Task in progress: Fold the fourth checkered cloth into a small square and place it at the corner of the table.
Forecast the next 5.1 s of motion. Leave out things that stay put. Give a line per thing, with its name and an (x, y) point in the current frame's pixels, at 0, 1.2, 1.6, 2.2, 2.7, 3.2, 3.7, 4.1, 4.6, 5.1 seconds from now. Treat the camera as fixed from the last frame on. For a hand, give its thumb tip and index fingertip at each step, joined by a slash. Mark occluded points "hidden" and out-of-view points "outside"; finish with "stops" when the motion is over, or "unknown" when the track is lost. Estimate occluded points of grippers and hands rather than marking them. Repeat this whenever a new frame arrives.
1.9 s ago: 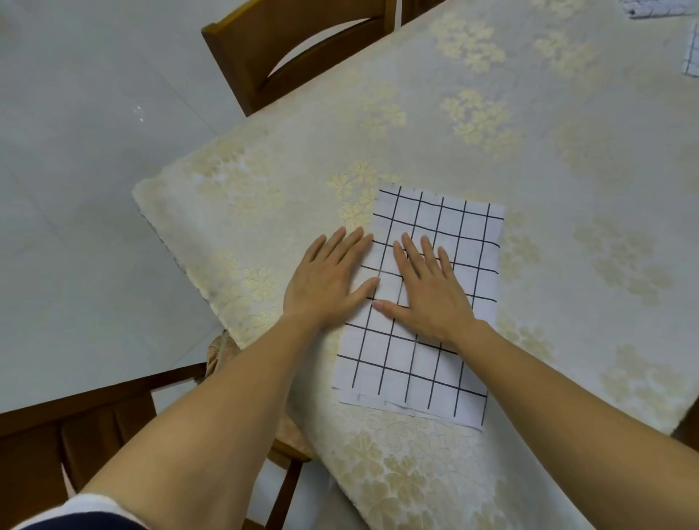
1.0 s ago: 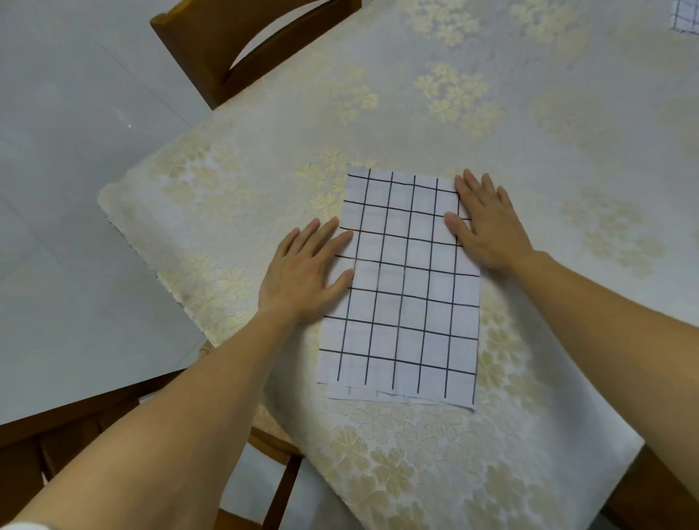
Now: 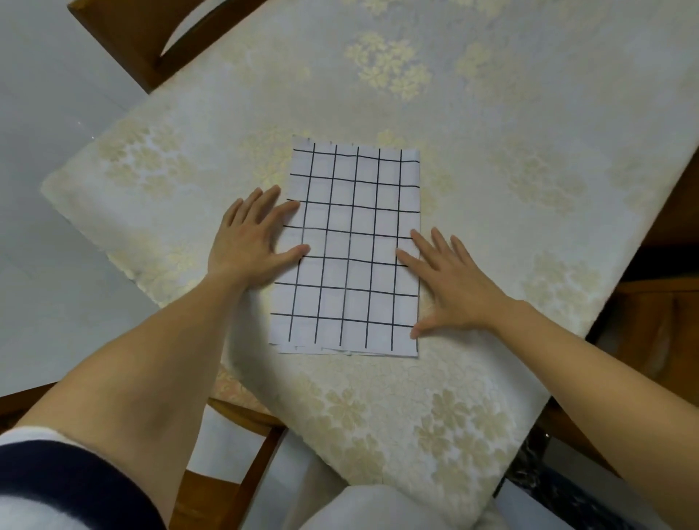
white checkered cloth: (349, 246) (420, 272) (432, 255) (433, 255) (433, 256) (444, 254) (433, 247) (388, 239) (371, 249) (377, 250)
left hand: (306, 245)/(295, 200) (408, 189)/(402, 189) (416, 184)/(407, 163) (384, 214)/(367, 175) (435, 259)/(428, 195) (427, 288)/(425, 193) (435, 261)/(416, 179) (330, 218)/(328, 182) (337, 222)/(333, 183) (347, 247)/(339, 192)
right hand: (408, 334)/(402, 246) (499, 238)/(501, 238) (480, 199)/(496, 171) (493, 227)/(523, 200) (522, 232)/(538, 253) (533, 240)/(533, 255) (495, 193)/(494, 183) (338, 205)/(363, 168) (358, 248)/(371, 207) (401, 231)/(417, 190)

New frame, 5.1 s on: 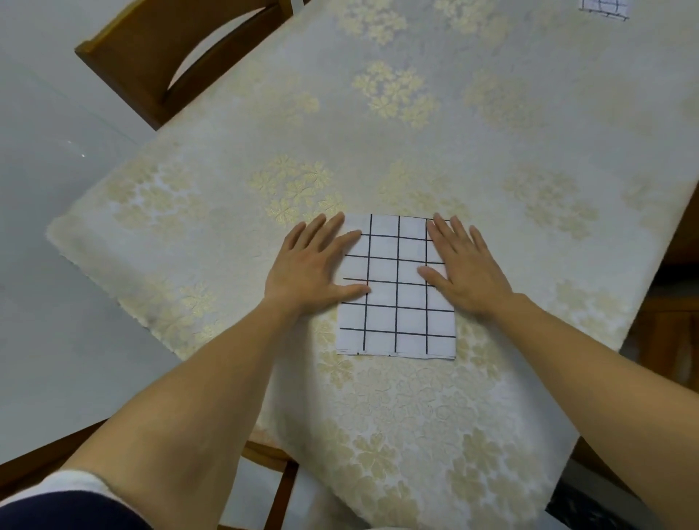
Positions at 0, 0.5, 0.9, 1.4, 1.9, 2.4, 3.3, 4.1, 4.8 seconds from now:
white checkered cloth: (398, 285) (401, 289) (405, 294) (439, 310) (465, 301) (473, 303) (466, 302) (467, 304) (473, 302)
left hand: (368, 285)/(356, 227) (365, 273)/(356, 226) (446, 282)/(474, 260) (451, 244)/(438, 241) (464, 280)/(464, 246) (457, 261)/(453, 223) (459, 288)/(456, 253) (453, 333)/(463, 243) (449, 341)/(463, 241)
right hand: (421, 266)/(435, 222) (442, 345)/(438, 258) (445, 309)/(469, 302) (504, 283)/(505, 289) (474, 279)/(477, 253) (501, 269)/(521, 238) (461, 292)/(472, 259) (500, 263)/(545, 274) (518, 298)/(509, 297)

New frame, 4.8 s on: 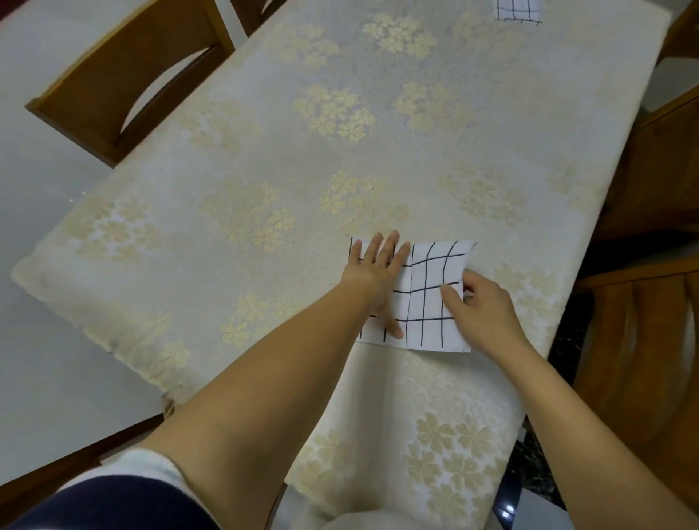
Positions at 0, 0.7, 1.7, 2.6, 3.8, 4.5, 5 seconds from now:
white checkered cloth: (412, 294) (368, 289) stops
left hand: (398, 333)/(402, 239) (339, 294)/(335, 251) (345, 301)/(344, 256) (349, 312)/(348, 262) (351, 318)/(349, 262) (352, 317)/(350, 260) (343, 276)/(335, 235)
right hand: (445, 285)/(439, 284) (353, 271)/(364, 283) (382, 237)/(388, 240) (388, 250)/(389, 236) (363, 293)/(366, 239) (378, 335)/(377, 249) (369, 295)/(382, 231)

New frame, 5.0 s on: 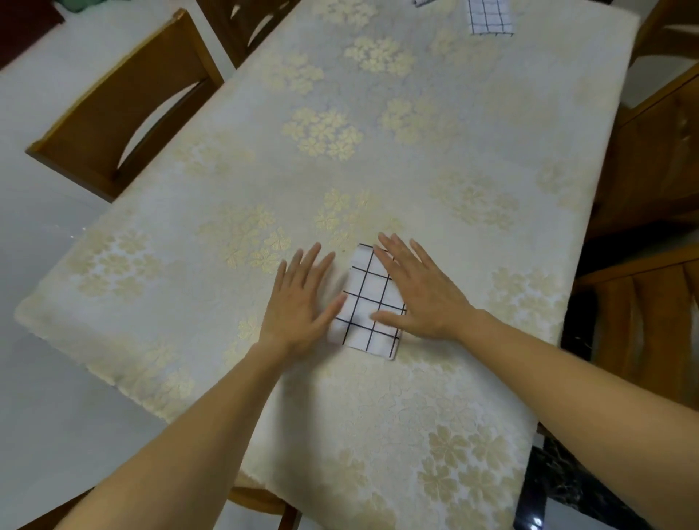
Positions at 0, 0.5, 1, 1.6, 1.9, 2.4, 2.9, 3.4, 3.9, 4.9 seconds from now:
white checkered cloth: (371, 302) (380, 302) (379, 302) (377, 301) (380, 303) (392, 313) (397, 310) (390, 310) (397, 322) outside
left hand: (342, 292)/(332, 252) (378, 295)/(380, 258) (385, 274)/(382, 239) (366, 336)/(381, 242) (391, 299)/(422, 261) (394, 268)/(386, 270) (388, 297)/(384, 265) (380, 298)/(368, 263) (376, 297)/(375, 287) unknown
right hand: (369, 309)/(377, 244) (380, 301)/(389, 254) (378, 312)/(397, 259) (382, 350)/(403, 260) (411, 301)/(435, 291) (435, 300)/(448, 315) (395, 306)/(397, 275) (402, 301)/(417, 272) (417, 312)/(424, 306) outside

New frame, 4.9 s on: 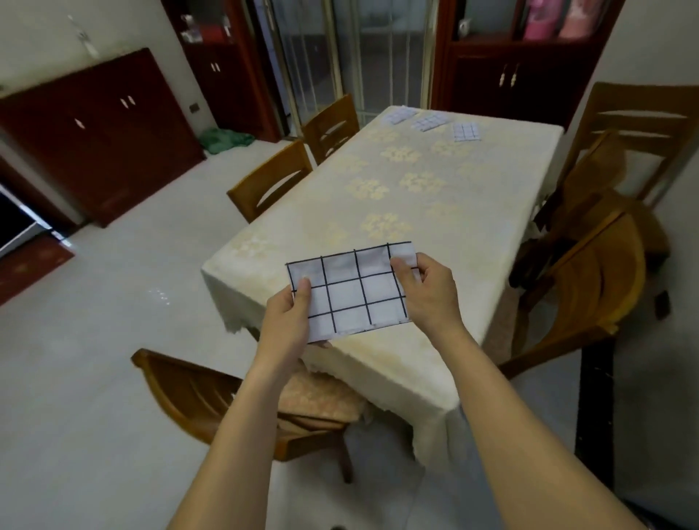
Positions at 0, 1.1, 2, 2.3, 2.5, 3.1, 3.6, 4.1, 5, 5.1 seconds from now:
white checkered cloth: (352, 292) outside outside (4, 139) (50, 116) (153, 82) (200, 57) (255, 29) (324, 18) (335, 17)
left hand: (306, 276)/(327, 289) outside outside outside (25, 106)/(32, 128) (134, 69)/(141, 91) (185, 42)/(195, 65) (242, 15)/(247, 35) (319, 6)/(319, 24) (327, 2)/(333, 23)
right hand: (395, 258)/(396, 277) outside outside (21, 120)/(32, 131) (63, 97)/(75, 109) (168, 71)/(170, 83) (209, 44)/(218, 59) (267, 19)/(270, 31) (335, 14)/(331, 17) (345, 13)/(343, 17)

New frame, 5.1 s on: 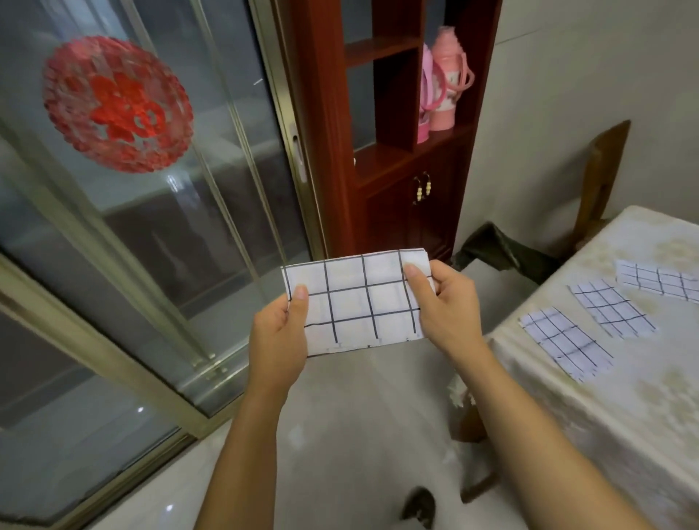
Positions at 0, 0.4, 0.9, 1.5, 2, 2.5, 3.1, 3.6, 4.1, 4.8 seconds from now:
white checkered cloth: (357, 301) (373, 193) (440, 151) (557, 122) (635, 133) outside (687, 228) (676, 243) (668, 248) (666, 242)
left hand: (301, 281)/(308, 317) (334, 183)/(351, 194) (415, 137)/(423, 146) (541, 99)/(533, 123) (623, 116)/(627, 125) outside outside/(695, 217) (666, 240)/outside (655, 241)/outside (653, 235)/(698, 246)
right hand: (409, 268)/(401, 283) (415, 167)/(407, 182) (478, 133)/(470, 139) (602, 111)/(589, 115) (684, 129)/(669, 136) outside (674, 237)/(666, 239) (654, 232)/(672, 251) (657, 251)/(654, 259) (652, 245)/(649, 247)

